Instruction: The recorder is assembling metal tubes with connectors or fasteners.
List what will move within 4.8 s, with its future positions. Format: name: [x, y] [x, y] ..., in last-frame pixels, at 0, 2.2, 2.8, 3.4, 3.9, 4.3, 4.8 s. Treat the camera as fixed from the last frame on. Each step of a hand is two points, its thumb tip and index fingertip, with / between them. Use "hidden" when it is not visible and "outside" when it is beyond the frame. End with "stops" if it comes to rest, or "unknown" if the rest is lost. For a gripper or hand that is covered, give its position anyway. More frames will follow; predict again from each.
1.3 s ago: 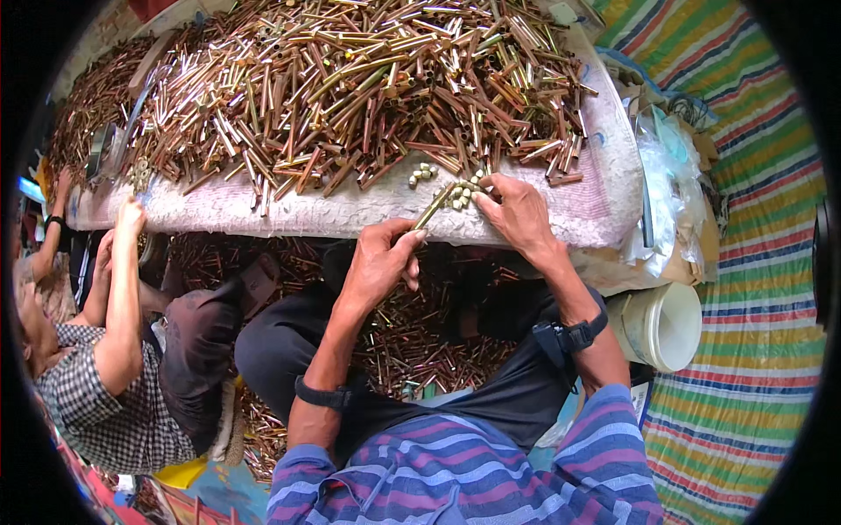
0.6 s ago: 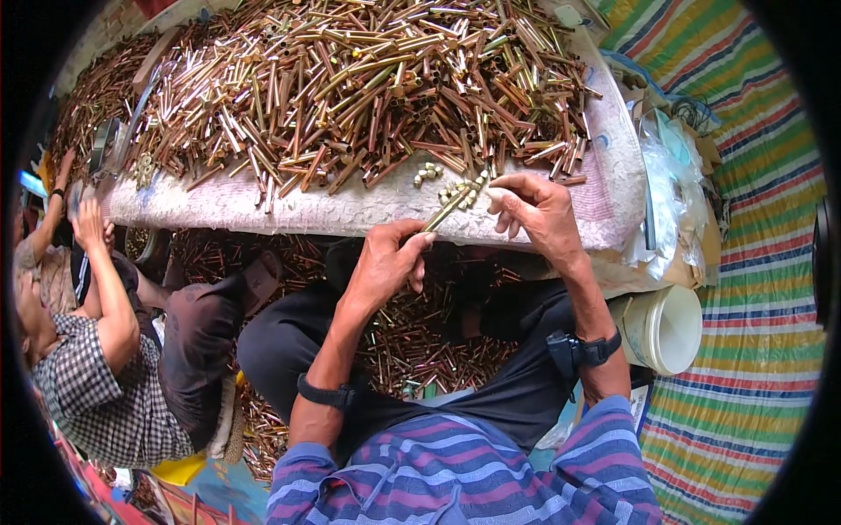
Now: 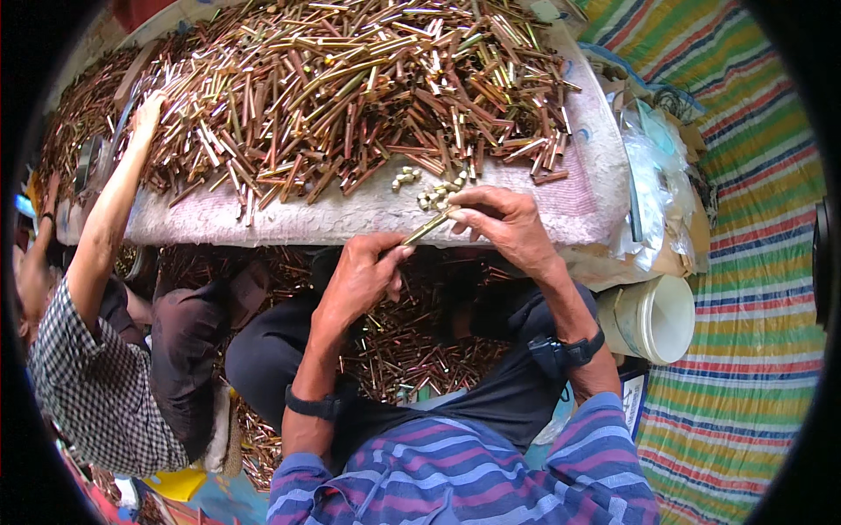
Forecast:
sleeved metal anchor bolt: [428, 227] [396, 286] [395, 301] [394, 277] [391, 268] [381, 262] [399, 267]
small cone nut: [452, 209] [431, 282] hidden hidden hidden hidden hidden
left hand: [407, 250]/[410, 249] [364, 267]/[370, 290] [362, 279]/[372, 305] [365, 255]/[373, 280] [361, 245]/[368, 272] [349, 241]/[354, 265] [383, 257]/[372, 273]
right hand: [461, 216]/[452, 205] [434, 291]/[430, 279] [430, 298]/[432, 308] [426, 280]/[431, 295] [426, 256]/[429, 286] [414, 253]/[426, 286] [384, 104]/[372, 131]

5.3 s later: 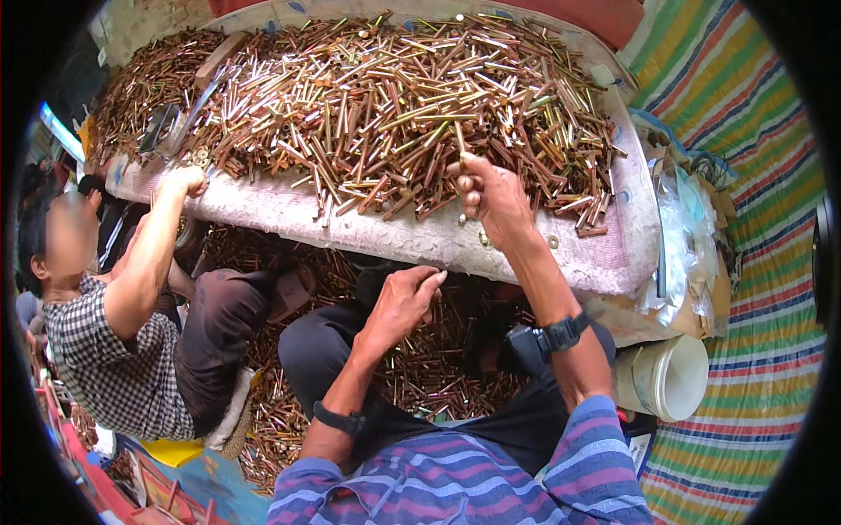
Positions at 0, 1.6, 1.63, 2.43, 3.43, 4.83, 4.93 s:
long brass-coloured bolt: [461, 142] [458, 272] [460, 274] [460, 268] [454, 261] [449, 283] [445, 280]
flat metal washer: [552, 243] [489, 255] [482, 253] [449, 283] [445, 276] hidden hidden
metal sleeve tube: hidden hidden hidden hidden [500, 225] [458, 279] [452, 275]
left hand: [443, 277]/[441, 279] [452, 293]/[455, 295] [452, 295]/[455, 295] [447, 290]/[455, 284] [443, 285]/[450, 282] [444, 293]/[442, 278] [442, 293]/[443, 279]
right hand: [469, 160]/[453, 173] [501, 252]/[499, 253] [491, 254]/[487, 253] [461, 277]/[451, 271] [525, 243]/[520, 239] [473, 263]/[474, 272] [465, 260]/[465, 267]

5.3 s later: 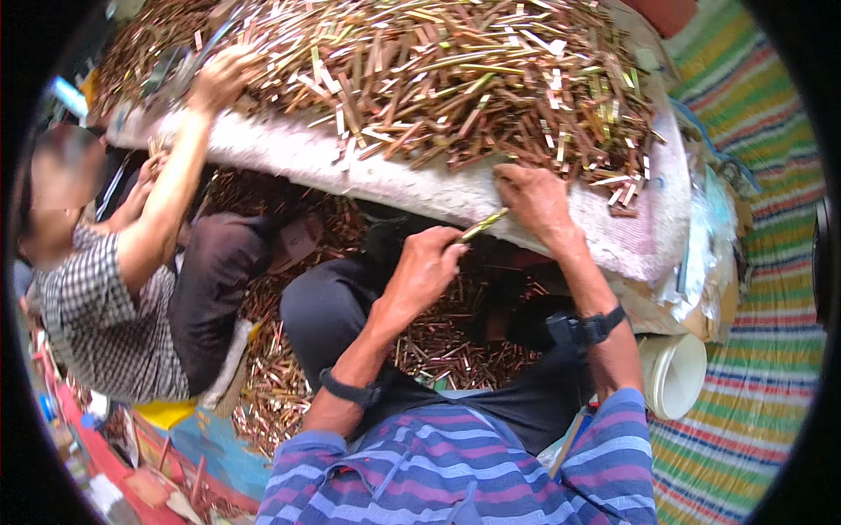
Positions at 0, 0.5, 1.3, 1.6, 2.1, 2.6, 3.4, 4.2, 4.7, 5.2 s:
long brass-coloured bolt: [478, 227] [479, 224] [485, 244] [485, 251] [484, 258] [478, 257] [463, 283] [458, 315] hidden hidden
metal sleeve tube: [485, 223] [485, 222] [489, 243] [490, 249] [488, 256] [481, 256] [466, 282] [463, 314] hidden hidden
small cone nut: hidden [513, 202] [513, 234] [513, 244] hidden hidden hidden hidden hidden hidden
left hand: [458, 245]/[461, 236] [462, 246]/[463, 236] [462, 255]/[466, 246] [462, 261]/[466, 250] [460, 267]/[467, 256] [452, 265]/[457, 255] [441, 289]/[445, 277] [438, 322]/[433, 302] [314, 303]/[309, 284] [293, 293]/[282, 275]
right hand: [499, 183]/[500, 170] [520, 200]/[520, 196] [519, 239]/[518, 227] [516, 242]/[521, 247] [506, 253]/[513, 267] [507, 246]/[510, 265] [485, 277]/[488, 299] [485, 303]/[491, 334] [495, 304]/[495, 316] [493, 299]/[497, 306]

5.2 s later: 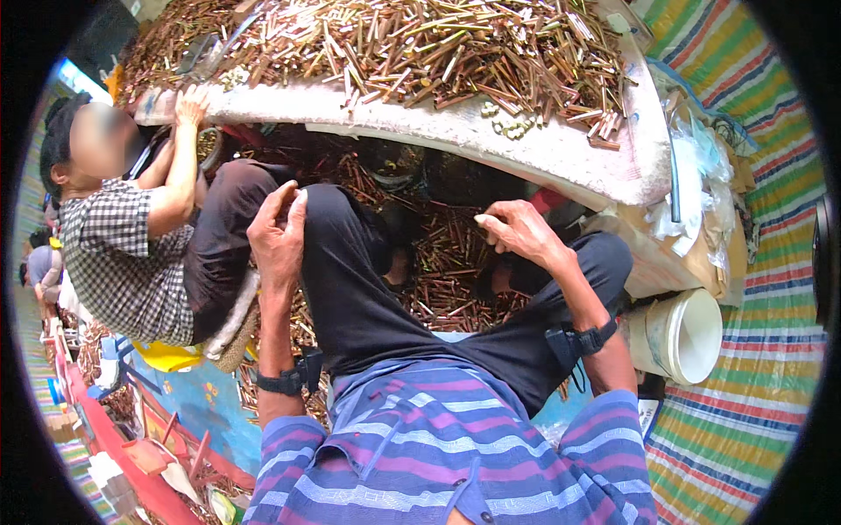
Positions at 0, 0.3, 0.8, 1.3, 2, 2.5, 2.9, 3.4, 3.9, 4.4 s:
left hand: [300, 196]/[293, 184] [309, 211]/[299, 194] [297, 228]/[291, 214] [287, 252]/[278, 238] [280, 255]/[272, 244] [282, 256]/[274, 244] [282, 249]/[267, 236] [225, 49]/[223, 43] [290, 52]/[298, 45] [299, 227]/[296, 216]
right hand: [482, 217]/[489, 231] [437, 216]/[449, 208] [389, 193]/[393, 185] [422, 214]/[428, 207] [442, 234]/[449, 230] [441, 233]/[449, 229] [440, 233]/[448, 231] [434, 232]/[442, 229] [440, 232]/[448, 230] [418, 199]/[415, 206]

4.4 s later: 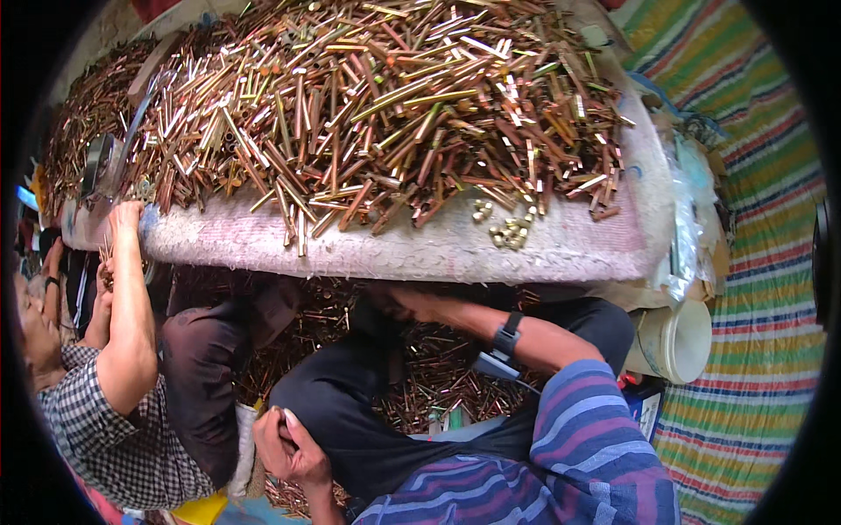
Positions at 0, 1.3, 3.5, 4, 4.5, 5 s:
handful of metal washers: hidden [551, 229] [535, 236] stops
long brass-coloured bolt: hidden hidden hidden [385, 115] [405, 98] [376, 106]
left hand: [285, 420]/[276, 410] [452, 248]/[438, 229] [388, 139]/[370, 157] [374, 123]/[365, 137] [379, 113]/[375, 112] [338, 96]/[333, 95]
right hand: [381, 293]/[379, 299] [525, 228]/[539, 204] [521, 227]/[526, 213] [518, 226]/[523, 211] stops

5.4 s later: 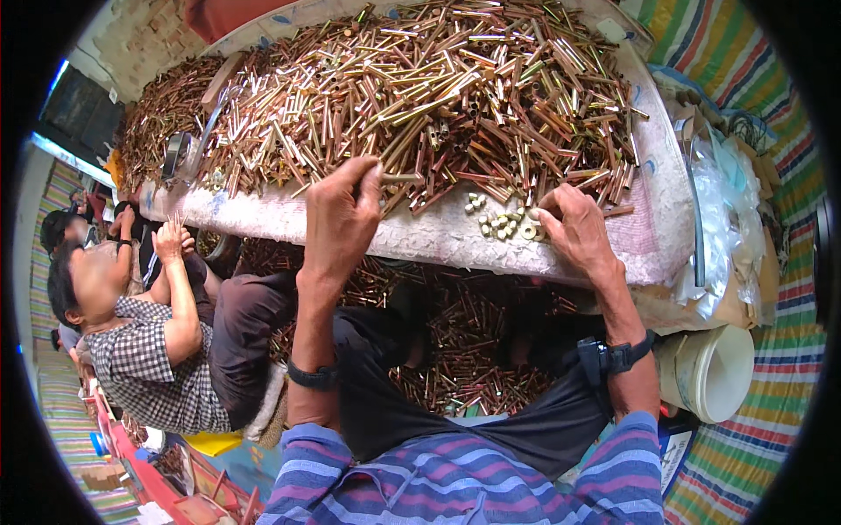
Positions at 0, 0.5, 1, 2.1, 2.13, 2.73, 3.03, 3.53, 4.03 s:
long brass-coloured bolt: [399, 177] [437, 206] [449, 200] [462, 221] [461, 222] [457, 193] [467, 206] [476, 217] [484, 223]
flat metal washer: hidden [531, 208] [513, 203] [478, 213] [475, 214] [446, 216] [455, 226] [461, 237] [464, 241]
left hand: [375, 172]/[375, 165] [436, 195]/[434, 199] [449, 211]/[441, 211] [451, 235]/[451, 225] [451, 234]/[452, 223] [444, 227]/[451, 230] [451, 235]/[459, 233] [457, 246]/[465, 241] [459, 250]/[464, 255]
right hand: [539, 216]/[550, 209] [539, 208]/[545, 199] [523, 204]/[517, 193] [484, 214]/[477, 207] [479, 219]/[472, 210] [541, 193]/[550, 187] [537, 188]/[549, 191] [542, 202]/[547, 206] [520, 196]/[516, 195]

